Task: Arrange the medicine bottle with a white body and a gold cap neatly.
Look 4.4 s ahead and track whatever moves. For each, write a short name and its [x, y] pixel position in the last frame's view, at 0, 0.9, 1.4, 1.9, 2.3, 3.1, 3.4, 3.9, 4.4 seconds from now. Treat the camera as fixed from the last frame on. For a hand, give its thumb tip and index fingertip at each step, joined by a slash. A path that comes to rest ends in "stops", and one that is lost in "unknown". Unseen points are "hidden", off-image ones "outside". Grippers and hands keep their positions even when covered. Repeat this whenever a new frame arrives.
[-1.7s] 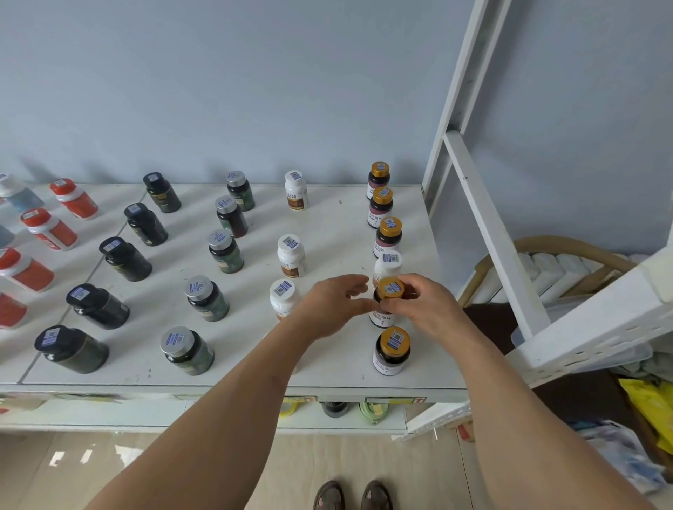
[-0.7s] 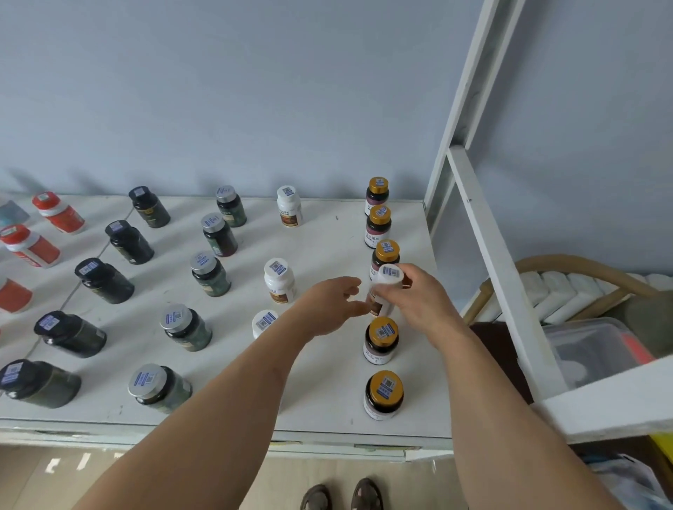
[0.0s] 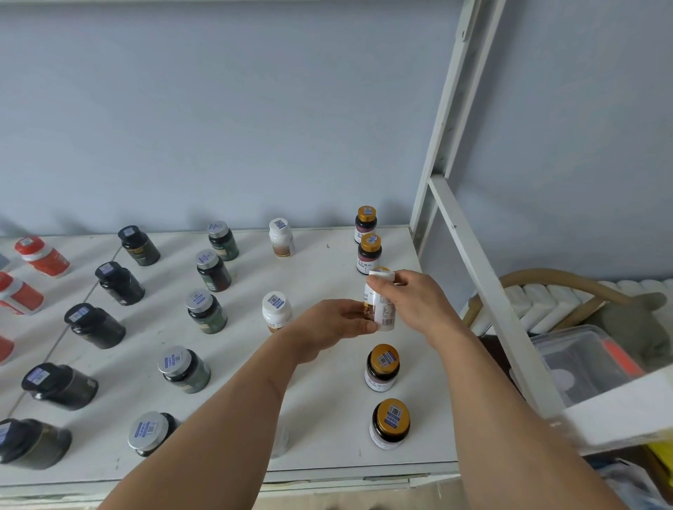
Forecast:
white bottle with white cap: [380, 300] [377, 288] [331, 276] [285, 260] [285, 265] stops
left hand: [379, 329]/[378, 313] [364, 311]/[358, 288] [308, 276]/[303, 273] [265, 253]/[264, 250] [262, 257]/[260, 257] [342, 268]/[342, 250] [367, 299]/[359, 274] [381, 294]/[377, 286] [380, 296]/[377, 289]
right hand: [372, 274]/[377, 283] [373, 270]/[376, 266] [319, 264]/[331, 251] [269, 253]/[277, 244] [270, 263]/[278, 250] [363, 279]/[374, 252] [364, 280]/[375, 267] [368, 248]/[376, 262] [371, 253]/[377, 263]

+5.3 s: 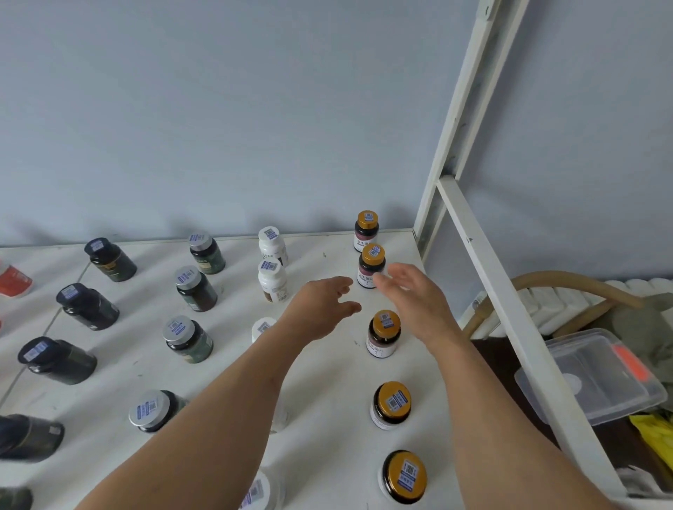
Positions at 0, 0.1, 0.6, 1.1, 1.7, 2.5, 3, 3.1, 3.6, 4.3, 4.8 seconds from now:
dark bottle with gold cap and white label: [370, 265] [370, 265] [370, 261] [376, 258] [379, 263] [375, 284] stops
left hand: [359, 301]/[349, 276] [358, 293]/[346, 269] [365, 283]/[350, 260] [378, 275]/[376, 269] [380, 279]/[379, 274] [361, 284]/[356, 260] [358, 249]/[348, 225] [358, 247]/[347, 224] [363, 245]/[347, 227] [373, 237]/[375, 237] [363, 243]/[354, 229]
right hand: [376, 274]/[384, 263] [367, 261]/[381, 245] [361, 257]/[368, 242] [361, 234]/[376, 240] [366, 236]/[382, 243] [363, 283]/[377, 261] [355, 225]/[375, 199] [355, 232]/[372, 205] [356, 221]/[365, 215] [358, 200]/[374, 211] [356, 226]/[368, 219]

